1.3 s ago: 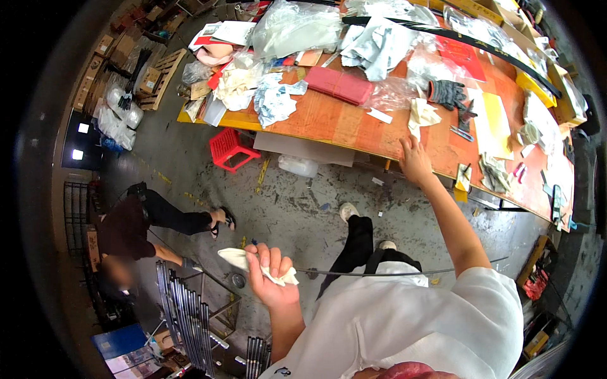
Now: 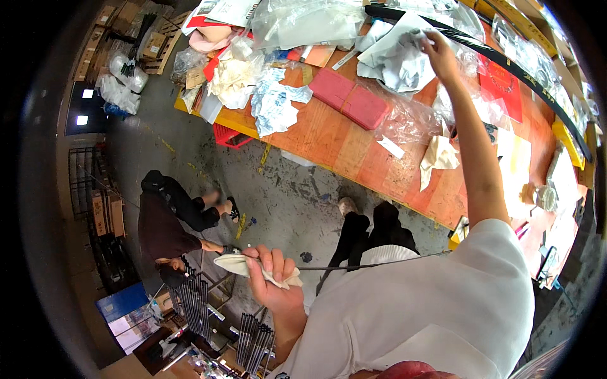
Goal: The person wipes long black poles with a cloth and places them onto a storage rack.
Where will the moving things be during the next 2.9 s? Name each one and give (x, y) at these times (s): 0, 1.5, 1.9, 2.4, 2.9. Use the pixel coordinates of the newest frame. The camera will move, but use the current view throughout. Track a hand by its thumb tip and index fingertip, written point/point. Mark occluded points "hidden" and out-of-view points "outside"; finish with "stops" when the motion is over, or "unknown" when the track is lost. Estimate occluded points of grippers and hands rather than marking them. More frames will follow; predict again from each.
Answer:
long thin black pole: (341, 268) (333, 255) (335, 256) (375, 245) (426, 269)
cream wiping cloth: (254, 268) (266, 249) (264, 260) (268, 234) (333, 206)
left hand: (247, 259)/(254, 256) (265, 236)/(273, 234) (256, 249)/(264, 246) (257, 219)/(267, 218) (328, 182)/(343, 186)
right hand: (421, 40)/(422, 33) (420, 80)/(404, 60) (408, 48)/(408, 37) (406, 101)/(411, 74) (491, 192)/(502, 185)

